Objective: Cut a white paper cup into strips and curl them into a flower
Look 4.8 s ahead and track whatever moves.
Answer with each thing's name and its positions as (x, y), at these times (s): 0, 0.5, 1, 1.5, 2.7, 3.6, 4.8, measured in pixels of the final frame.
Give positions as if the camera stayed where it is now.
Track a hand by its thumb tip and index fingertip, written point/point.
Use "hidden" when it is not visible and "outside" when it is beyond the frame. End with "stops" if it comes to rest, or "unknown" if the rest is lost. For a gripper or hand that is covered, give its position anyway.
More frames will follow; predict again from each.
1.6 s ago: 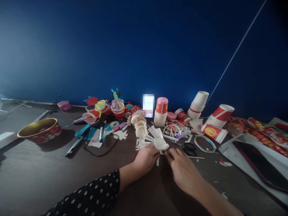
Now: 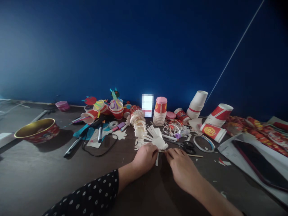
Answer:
thin wooden stick: (180, 154) (180, 154) (180, 153) (180, 153) (181, 153) (188, 153) (192, 154)
right hand: (171, 160)/(164, 154) (173, 161)/(164, 152) (176, 159)/(166, 151) (174, 158)/(167, 153) (169, 150)/(165, 153) (179, 150)/(176, 154) (163, 148)/(160, 151)

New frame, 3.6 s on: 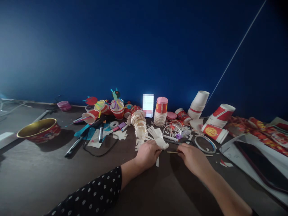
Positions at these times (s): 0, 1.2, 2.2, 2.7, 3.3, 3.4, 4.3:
right hand: (180, 150)/(177, 155) (164, 149)/(161, 151) stops

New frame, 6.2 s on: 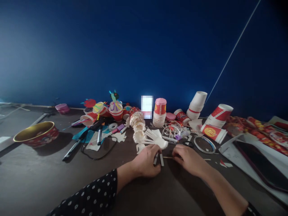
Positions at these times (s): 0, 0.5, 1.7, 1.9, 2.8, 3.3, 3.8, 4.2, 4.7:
thin wooden stick: (186, 158) (185, 159) (183, 161) (184, 163) stops
left hand: (158, 166)/(161, 155) (163, 168)/(162, 159) (162, 163)/(162, 164) (162, 162)/(162, 165) (160, 164)/(161, 166) (159, 164)/(161, 166) (158, 167)/(161, 164) (160, 165)/(162, 166) (160, 164)/(163, 167)
right hand: (177, 157)/(174, 159) (175, 158)/(174, 161) (167, 163)/(165, 166) stops

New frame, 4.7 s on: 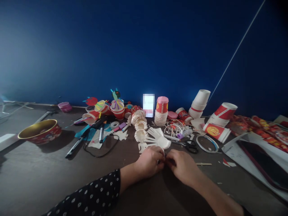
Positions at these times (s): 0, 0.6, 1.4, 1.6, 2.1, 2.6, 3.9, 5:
left hand: (162, 163)/(165, 165) (161, 163)/(164, 165) (160, 162)/(164, 164) (158, 165)/(164, 164) (160, 163)/(164, 165) (160, 162)/(163, 164) (158, 157)/(163, 158) (162, 160)/(163, 163)
right hand: (169, 162)/(166, 164) (171, 163)/(169, 170) (172, 165)/(168, 170) (172, 165)/(168, 170) (172, 165)/(167, 169) (172, 164)/(166, 168) (169, 164)/(164, 164) (176, 161)/(166, 157)

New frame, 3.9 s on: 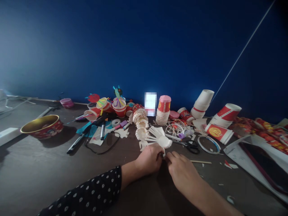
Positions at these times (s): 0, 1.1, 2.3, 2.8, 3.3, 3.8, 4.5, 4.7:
thin wooden stick: (187, 160) (186, 160) (185, 158) (185, 157) (185, 156) (184, 156) (183, 154) (182, 154)
left hand: (158, 156)/(164, 157) (163, 159)/(164, 162) (162, 159)/(164, 158) (157, 158)/(163, 155) (165, 154)/(164, 159) (162, 154)/(163, 158) (158, 156)/(162, 156) (158, 155)/(161, 156)
right hand: (170, 163)/(165, 163) (177, 160)/(167, 157) (176, 161)/(170, 162) (174, 159)/(168, 158) (176, 159)/(168, 157) (182, 162)/(172, 161) (179, 159)/(171, 159) (179, 158)/(170, 158)

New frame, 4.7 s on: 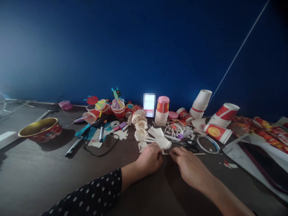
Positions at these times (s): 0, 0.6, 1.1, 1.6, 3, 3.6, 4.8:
left hand: (158, 156)/(160, 157) (160, 155)/(163, 157) (161, 152)/(162, 157) (157, 154)/(161, 148) (161, 150)/(161, 154) (162, 150)/(162, 155) (163, 150)/(162, 151)
right hand: (178, 159)/(170, 159) (178, 159)/(169, 156) (182, 160)/(169, 152) (180, 159)/(171, 157) (178, 158)/(169, 154) (179, 158)/(169, 155) (174, 152)/(167, 152)

